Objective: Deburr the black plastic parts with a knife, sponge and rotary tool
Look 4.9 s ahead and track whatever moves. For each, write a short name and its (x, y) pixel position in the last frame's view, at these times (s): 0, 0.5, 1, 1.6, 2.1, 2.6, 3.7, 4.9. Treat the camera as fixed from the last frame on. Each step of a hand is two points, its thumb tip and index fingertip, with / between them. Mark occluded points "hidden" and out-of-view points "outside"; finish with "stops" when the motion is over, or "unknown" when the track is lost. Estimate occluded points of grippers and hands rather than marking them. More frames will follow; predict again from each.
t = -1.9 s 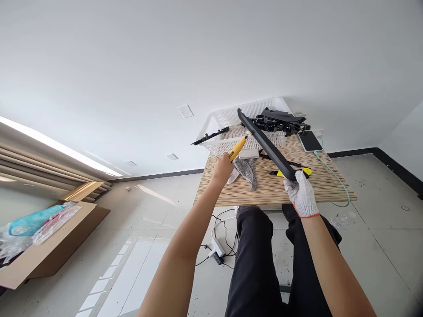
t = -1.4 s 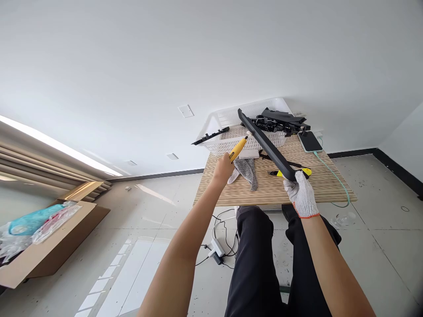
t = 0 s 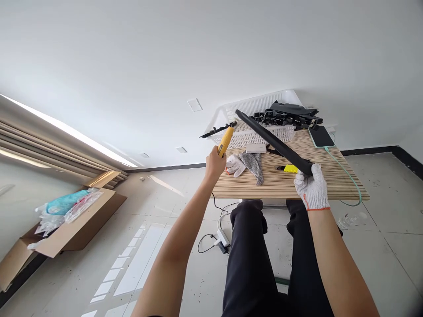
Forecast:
long black plastic trim part: (273, 142) (276, 140) (279, 139) (274, 145) (272, 150) (271, 150) (271, 148) (271, 147)
yellow rotary tool: (225, 142) (225, 142) (222, 143) (221, 142) (223, 150) (235, 157) (272, 177) (229, 147)
left hand: (223, 154)/(221, 155) (223, 155)/(221, 156) (221, 155)/(218, 156) (220, 154)/(217, 155) (217, 162)/(219, 160) (227, 171)/(228, 165) (258, 191)/(260, 185) (224, 162)/(226, 157)
right hand: (316, 159)/(307, 164) (320, 161)/(309, 166) (324, 162)/(313, 168) (326, 162)/(313, 169) (325, 163)/(310, 168) stops

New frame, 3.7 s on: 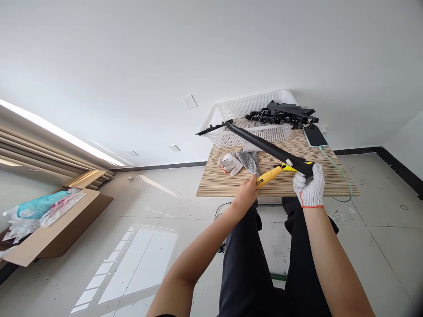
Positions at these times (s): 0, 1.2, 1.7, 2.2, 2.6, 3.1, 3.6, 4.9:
yellow rotary tool: (268, 176) (226, 146) (220, 147) (228, 149) (255, 164) (269, 174) (268, 172) (225, 149)
left hand: (255, 190)/(256, 183) (221, 161)/(222, 156) (215, 161)/(216, 158) (222, 163)/(224, 159) (245, 177)/(247, 172) (256, 188)/(259, 182) (254, 184)/(257, 179) (225, 163)/(225, 159)

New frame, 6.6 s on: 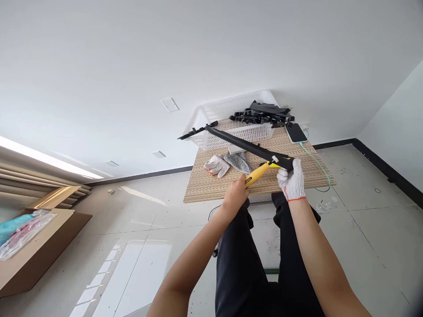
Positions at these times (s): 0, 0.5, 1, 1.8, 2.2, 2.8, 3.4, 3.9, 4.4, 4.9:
yellow rotary tool: (256, 173) (237, 165) (223, 156) (272, 179) (253, 173) (226, 155) (212, 147) (206, 144) (231, 160) (269, 187)
left hand: (243, 188)/(246, 183) (228, 178)/(230, 175) (219, 170)/(220, 167) (258, 193)/(259, 186) (241, 187)/(243, 183) (220, 169)/(221, 166) (211, 163)/(210, 159) (208, 160)/(206, 156) (225, 175)/(226, 171) (252, 201)/(255, 196)

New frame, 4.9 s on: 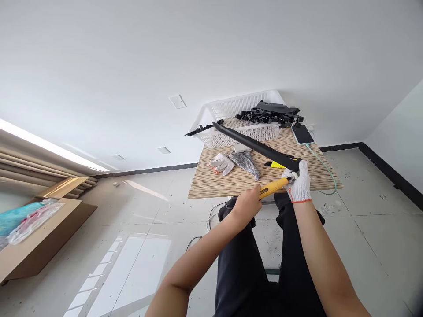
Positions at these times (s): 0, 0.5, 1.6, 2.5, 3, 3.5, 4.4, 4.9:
long black plastic trim part: (256, 146) (258, 146) (258, 147) (260, 150) (259, 150) (265, 151) (262, 151) (258, 150)
yellow rotary tool: (273, 188) (198, 176) hidden (210, 166) stops
grey cloth: (246, 163) (246, 163) (238, 160) (186, 97) (207, 120) (212, 138) (236, 146) (241, 146)
left hand: (256, 201)/(259, 195) (201, 181)/(197, 183) (225, 154)/(227, 152) (178, 56)/(166, 79) (223, 92)/(216, 96) (236, 123)/(238, 131) (279, 144)/(274, 130) (288, 153)/(272, 159)
right hand: (306, 157)/(295, 167) (303, 156)/(293, 163) (305, 161)/(296, 165) (306, 160)/(298, 169) (304, 160)/(296, 167) (309, 160)/(300, 170) (310, 160)/(301, 173) (296, 160)/(295, 165)

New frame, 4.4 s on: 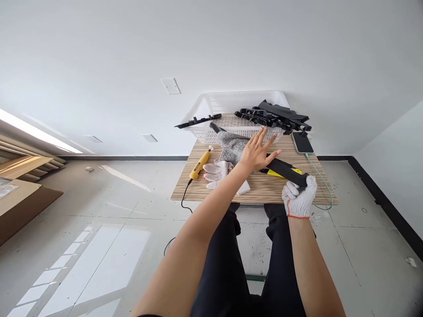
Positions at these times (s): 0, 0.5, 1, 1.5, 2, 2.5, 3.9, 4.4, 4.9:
long black plastic trim part: (261, 157) (257, 155) (252, 154) (218, 178) (238, 164) (241, 173) (234, 165) stops
grey cloth: (233, 147) (239, 148) (228, 140) (191, 162) (228, 150) (243, 167) (237, 115) stops
white rectangular sponge: (243, 187) (243, 187) (256, 172) (265, 161) (266, 158) stops
left hand: (281, 152)/(277, 135) (289, 162)/(270, 166) (287, 161)/(263, 166) (253, 196)/(237, 193) (256, 190)/(250, 189) (247, 171)/(241, 153) (241, 113)/(238, 116) (241, 106)/(237, 114) unknown
right hand: (311, 174)/(300, 186) (297, 172)/(295, 176) (231, 194)/(230, 186) (257, 165)/(254, 162) (228, 215)/(229, 210) (229, 212)/(230, 210) (227, 209)/(229, 216) (229, 211)/(230, 217) (225, 215)/(230, 223)

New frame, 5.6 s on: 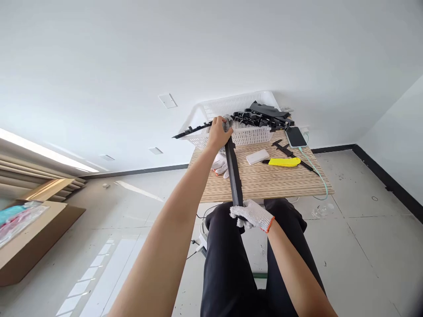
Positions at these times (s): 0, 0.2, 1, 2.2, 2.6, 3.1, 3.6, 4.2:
long black plastic trim part: (233, 172) (239, 166) (239, 171) (236, 173) (257, 176) (252, 184) (251, 182) (235, 183)
grey cloth: (225, 124) (218, 123) (233, 140) (233, 152) (251, 161) (243, 164) (245, 158) (229, 163)
loose white work glove: (221, 164) (221, 164) (221, 164) (221, 164) (233, 163) (210, 157) (205, 159) (205, 159)
left hand: (230, 127)/(227, 123) (207, 99)/(209, 104) (243, 157)/(247, 144) (243, 170)/(242, 163) (235, 171)/(236, 164) (208, 162)/(208, 154) (261, 229)/(257, 219) (236, 217)/(248, 225)
right hand: (229, 209)/(234, 217) (234, 202)/(235, 212) (238, 200)/(241, 213) unknown

